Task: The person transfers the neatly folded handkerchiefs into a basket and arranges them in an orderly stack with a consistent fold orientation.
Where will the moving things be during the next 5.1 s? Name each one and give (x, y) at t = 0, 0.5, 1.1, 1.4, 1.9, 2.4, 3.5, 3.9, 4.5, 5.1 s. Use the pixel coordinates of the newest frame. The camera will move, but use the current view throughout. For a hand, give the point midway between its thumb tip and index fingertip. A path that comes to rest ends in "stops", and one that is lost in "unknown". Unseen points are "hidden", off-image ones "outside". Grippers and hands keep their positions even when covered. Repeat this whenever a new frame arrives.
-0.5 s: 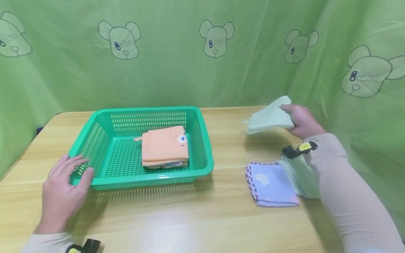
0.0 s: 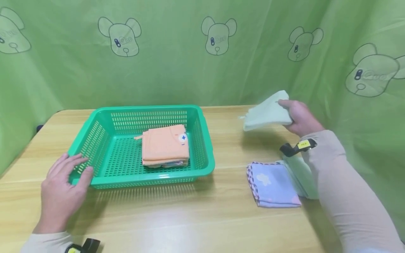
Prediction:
light green folded handkerchief: (268, 112) (266, 111) (260, 107) (254, 104) (244, 101) (234, 98) (207, 104) (199, 105) (185, 109) (167, 119)
right hand: (283, 101) (281, 99) (276, 94) (271, 90) (260, 87) (251, 85) (224, 90) (217, 92) (204, 95) (188, 106)

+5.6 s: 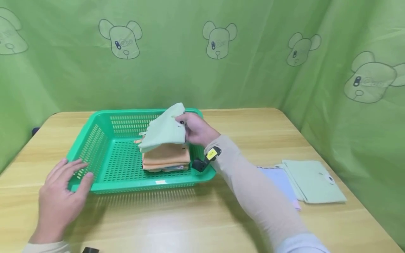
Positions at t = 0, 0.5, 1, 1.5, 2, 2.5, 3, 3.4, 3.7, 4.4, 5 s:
light green folded handkerchief: (165, 130) (160, 142) (163, 145) (164, 145) (172, 146) (173, 143) stops
blue flower-print handkerchief: (280, 183) (280, 183) (280, 183) (280, 183) (280, 183) (280, 183) (280, 183) (280, 183) (280, 183) (283, 177) (262, 153)
right hand: (184, 116) (178, 130) (195, 129) (194, 129) (198, 127) (234, 117) (270, 138) (288, 158) (295, 175) (286, 172) (271, 152)

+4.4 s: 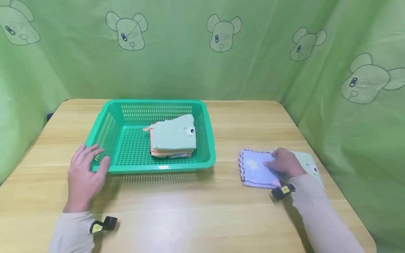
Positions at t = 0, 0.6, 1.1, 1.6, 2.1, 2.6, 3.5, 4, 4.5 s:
blue flower-print handkerchief: (259, 169) (248, 147) (245, 142) (246, 141) (249, 140) (250, 138) (246, 131) (245, 129) (245, 124)
right hand: (277, 159) (265, 140) (263, 139) (264, 136) (267, 134) (268, 129) (264, 121) (262, 117) (263, 113)

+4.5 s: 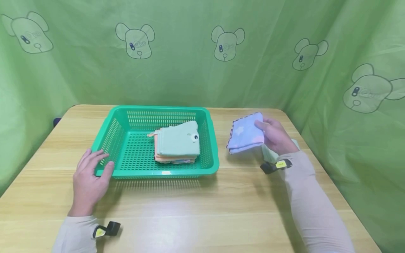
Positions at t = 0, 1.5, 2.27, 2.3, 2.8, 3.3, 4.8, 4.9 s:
blue flower-print handkerchief: (247, 133) (237, 119) (225, 116) (223, 115) (207, 117) (195, 120) (177, 135) (178, 135)
right hand: (266, 120) (257, 105) (242, 101) (241, 101) (225, 104) (214, 107) (198, 121) (200, 122)

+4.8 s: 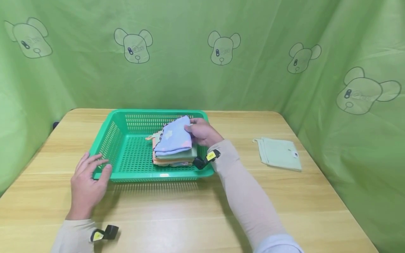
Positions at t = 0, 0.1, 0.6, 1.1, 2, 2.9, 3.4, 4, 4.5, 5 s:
right hand: (195, 124) (197, 125) (201, 118) (211, 111) (250, 119) (285, 132) (300, 140) (297, 154) (296, 155) (289, 147)

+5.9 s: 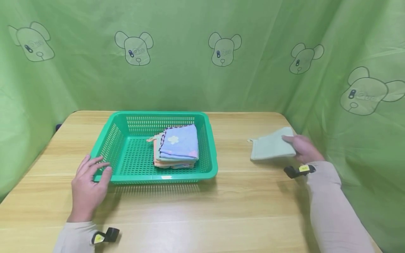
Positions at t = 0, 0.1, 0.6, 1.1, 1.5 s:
light green folded handkerchief: (273, 145) (272, 144) (267, 139) (262, 134) (259, 129)
right hand: (289, 137) (288, 135) (285, 129) (280, 124) (277, 117)

